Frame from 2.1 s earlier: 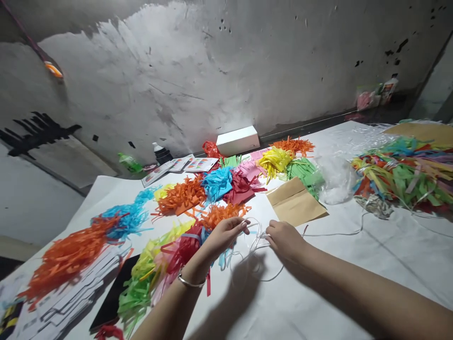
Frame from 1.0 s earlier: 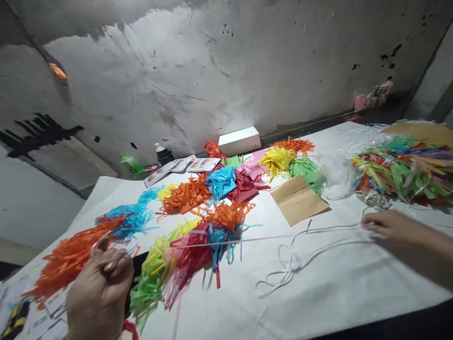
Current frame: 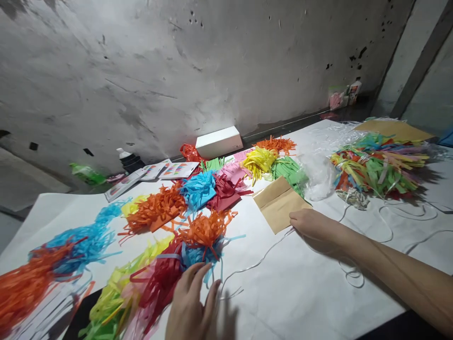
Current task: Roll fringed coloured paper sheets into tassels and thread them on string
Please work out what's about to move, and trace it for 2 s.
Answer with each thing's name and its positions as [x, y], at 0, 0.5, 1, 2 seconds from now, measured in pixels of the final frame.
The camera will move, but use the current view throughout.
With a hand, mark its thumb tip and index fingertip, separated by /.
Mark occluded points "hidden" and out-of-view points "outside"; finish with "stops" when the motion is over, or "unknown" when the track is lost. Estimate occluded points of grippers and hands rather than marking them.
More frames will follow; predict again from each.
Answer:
white string: [347, 236] [347, 240] [342, 256] [340, 257]
metal needle: hidden [294, 252] [277, 299] [281, 313]
left hand: [219, 280]/[215, 266] [261, 256]/[266, 263] [272, 300]/[273, 311] [280, 313]/[281, 325]
right hand: [292, 226]/[298, 228] [302, 260]/[301, 267] [289, 311]/[283, 317] [292, 322]/[275, 318]

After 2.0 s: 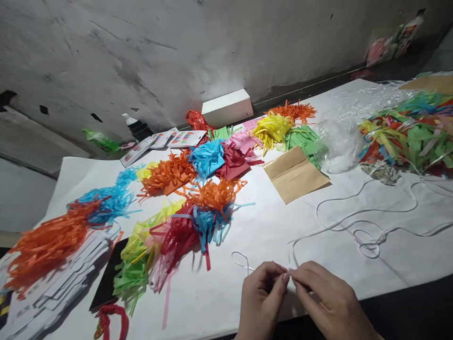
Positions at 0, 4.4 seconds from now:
white string: [361, 230] [275, 263]
metal needle: [289, 272] [206, 297]
green paper tassel: [132, 280] [198, 336]
left hand: [288, 272]/[287, 281] [191, 311]/[199, 301]
right hand: [300, 280]/[284, 276] [207, 309]/[209, 318]

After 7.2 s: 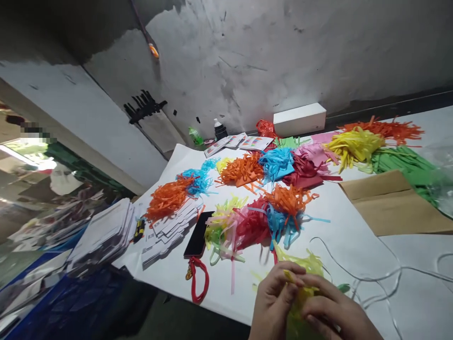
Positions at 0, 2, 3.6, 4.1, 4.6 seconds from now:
green paper tassel: [290, 290] [290, 290] [360, 313] outside [370, 232]
yellow paper tassel: [297, 281] [307, 287] [300, 268] [420, 232] [391, 224]
left hand: [294, 284]/[303, 290] [313, 291]/[311, 293] [320, 268]/[329, 273] outside [230, 226]/[235, 218]

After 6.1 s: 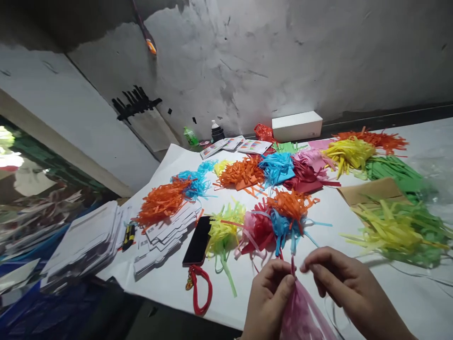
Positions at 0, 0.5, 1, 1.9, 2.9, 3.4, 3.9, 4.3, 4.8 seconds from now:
white string: [403, 271] [435, 273] outside outside hidden hidden [390, 269] [367, 267] [338, 263]
metal needle: hidden [323, 281] [342, 283] [357, 306] hidden hidden [304, 275] hidden hidden
pink paper tassel: [303, 314] [321, 327] [323, 331] [322, 339] [353, 314] [317, 286] stops
red paper tassel: [261, 230] [261, 230] [261, 230] [261, 230] [261, 230] [263, 228] [258, 233] [268, 239] [299, 259]
left hand: [293, 274]/[295, 275] [315, 281]/[314, 281] [341, 287]/[334, 296] [349, 305]/[330, 303] [362, 305]/[377, 287] [259, 237]/[262, 239] [246, 228]/[240, 230] [264, 244]/[258, 250] [286, 266]/[278, 233]
right hand: [308, 266]/[301, 273] [338, 293]/[324, 290] [360, 299]/[347, 303] [357, 306]/[334, 301] unknown

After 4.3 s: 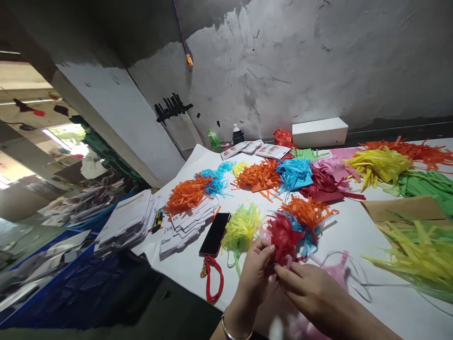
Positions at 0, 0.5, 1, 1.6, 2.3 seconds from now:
white string: [389, 286] [355, 275] outside outside outside
red paper tassel: [282, 241] [312, 267] outside outside outside
left hand: [277, 244]/[271, 250] [297, 272]/[291, 238] [250, 241]/[259, 232] [370, 318]/[353, 308] [380, 338]/[375, 337]
right hand: [286, 282]/[277, 289] [382, 278]/[383, 275] [448, 336]/outside [393, 329]/[379, 327] [389, 336]/[363, 320]

